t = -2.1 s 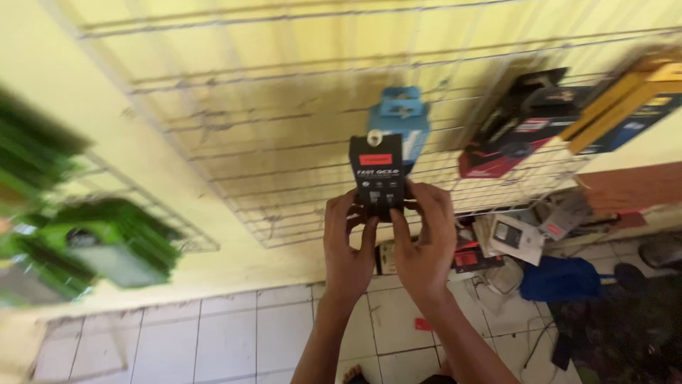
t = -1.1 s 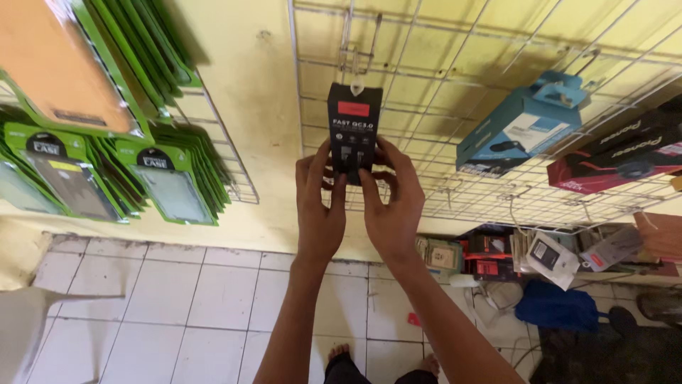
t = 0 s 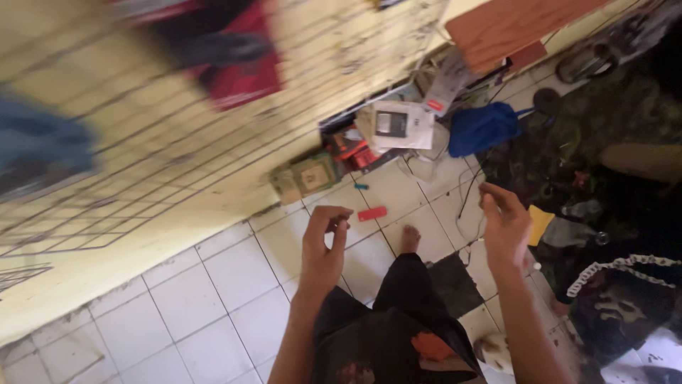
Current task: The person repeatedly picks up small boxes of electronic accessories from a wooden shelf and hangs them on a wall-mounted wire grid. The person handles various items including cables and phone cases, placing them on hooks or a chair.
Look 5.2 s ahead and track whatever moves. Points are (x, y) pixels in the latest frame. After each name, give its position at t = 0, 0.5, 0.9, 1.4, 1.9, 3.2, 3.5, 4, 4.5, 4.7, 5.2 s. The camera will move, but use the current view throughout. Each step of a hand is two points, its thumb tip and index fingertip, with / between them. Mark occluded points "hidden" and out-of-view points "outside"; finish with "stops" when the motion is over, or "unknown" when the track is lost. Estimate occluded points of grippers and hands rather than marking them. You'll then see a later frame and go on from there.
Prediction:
grey cable box: (448, 85) (448, 85) (448, 85) (424, 119) (410, 210) outside outside outside stops
left hand: (343, 223)/(348, 214) (488, 144)/(488, 121) (497, 128)/(493, 101) (438, 125)/(416, 103) (393, 209)/(400, 183) outside outside outside (325, 291)/(324, 264) (398, 280)/(399, 256) (491, 210)/(492, 190)
right hand: (486, 199)/(485, 187) (523, 117)/(524, 104) (523, 84)/(532, 68) (498, 139)/(498, 129) (447, 175)/(440, 164) outside outside (96, 295)/(82, 258) (370, 296)/(382, 276) (451, 294)/(462, 275) (552, 220)/(556, 203)

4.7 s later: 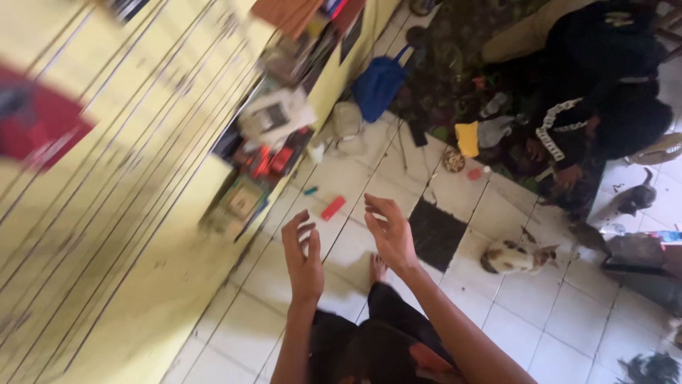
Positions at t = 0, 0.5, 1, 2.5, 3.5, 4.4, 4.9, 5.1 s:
blue cable box: hidden outside hidden outside (285, 240) outside hidden hidden
left hand: (314, 235)/(305, 216) (347, 131)/(338, 116) (314, 56)/(289, 47) (383, 35)/(347, 28) (303, 254)/(254, 261) outside unknown
right hand: (368, 217)/(367, 197) (401, 108)/(397, 93) (341, 32)/(336, 17) outside (285, 227)/(229, 214) outside unknown

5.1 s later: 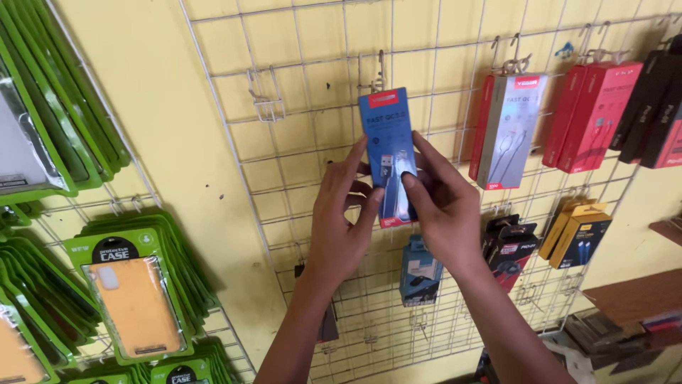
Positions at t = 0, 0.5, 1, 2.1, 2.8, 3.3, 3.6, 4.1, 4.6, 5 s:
blue cable box: (391, 158) (370, 153) (390, 203) (390, 203) (390, 203) (390, 203) (390, 203) (390, 203) (390, 203) hidden
blue cable box: hidden hidden (662, 293) (662, 293) outside outside outside outside (401, 176) (390, 147)
left hand: (383, 190)/(365, 134) (373, 190)/(350, 140) outside (680, 328)/(651, 297) outside outside outside outside (383, 214)/(365, 151) (380, 178)/(360, 119)
right hand: (406, 180)/(416, 134) (391, 185)/(396, 142) outside (681, 316)/outside outside outside outside outside/(437, 379) (414, 196)/(431, 135) (403, 156)/(413, 102)

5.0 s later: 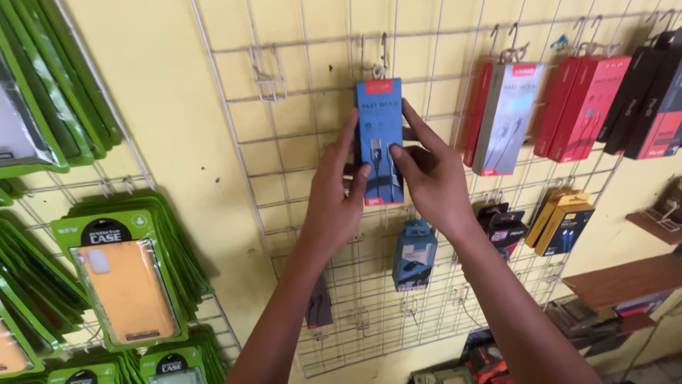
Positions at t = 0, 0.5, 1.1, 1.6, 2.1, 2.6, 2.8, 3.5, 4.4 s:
blue cable box: (380, 142) (375, 125) hidden hidden hidden hidden hidden hidden (412, 117)
grey cable box: (608, 295) (608, 295) (608, 295) (608, 295) (608, 295) (614, 295) (626, 303) outside (408, 344)
left hand: (369, 172)/(352, 113) (365, 176)/(342, 132) outside outside outside/(653, 327) (645, 324)/(621, 296) (661, 345)/(634, 317) outside (405, 376)/(382, 328)
right hand: (392, 151)/(404, 99) (388, 163)/(397, 123) outside outside outside (642, 300)/(649, 287) (661, 314)/(668, 301) outside (445, 364)/(442, 309)

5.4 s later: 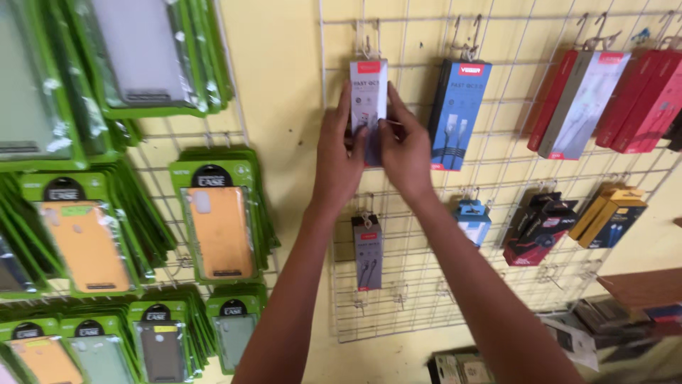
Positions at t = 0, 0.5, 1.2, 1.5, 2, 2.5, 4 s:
grey cable box: (369, 111) hidden hidden hidden hidden hidden (418, 150)
blue cable box: (630, 327) (630, 327) (630, 327) (630, 327) (675, 354) outside (494, 276)
left hand: (366, 128)/(344, 79) (488, 373)/(488, 351) outside outside (672, 355)/(645, 329) outside (505, 296)/(477, 253)
right hand: (381, 121)/(389, 79) outside/(550, 378) outside outside (658, 342)/(664, 330) outside (526, 282)/(521, 237)

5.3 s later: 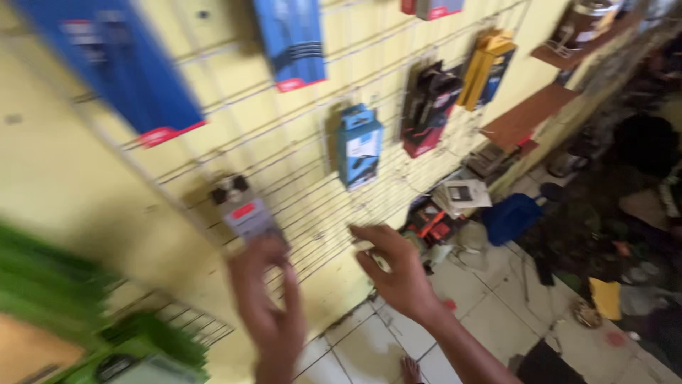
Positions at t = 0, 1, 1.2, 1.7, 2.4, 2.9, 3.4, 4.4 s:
red cable box: (570, 151) (570, 151) (570, 151) (573, 153) (578, 155) (611, 243) (598, 375) (319, 249)
left hand: (292, 270)/(277, 249) (564, 233)/(552, 224) (559, 206)/(543, 195) (545, 191)/(524, 184) (586, 207)/(558, 196) (572, 266)/(538, 257) (556, 378)/(516, 374) (324, 271)/(290, 238)
right hand: (356, 255)/(349, 225) (623, 236)/(616, 226) (592, 210)/(587, 201) (535, 184)/(534, 177) (563, 179)/(560, 168) (566, 256)/(538, 232) (536, 357)/(492, 330) (333, 261)/(324, 220)

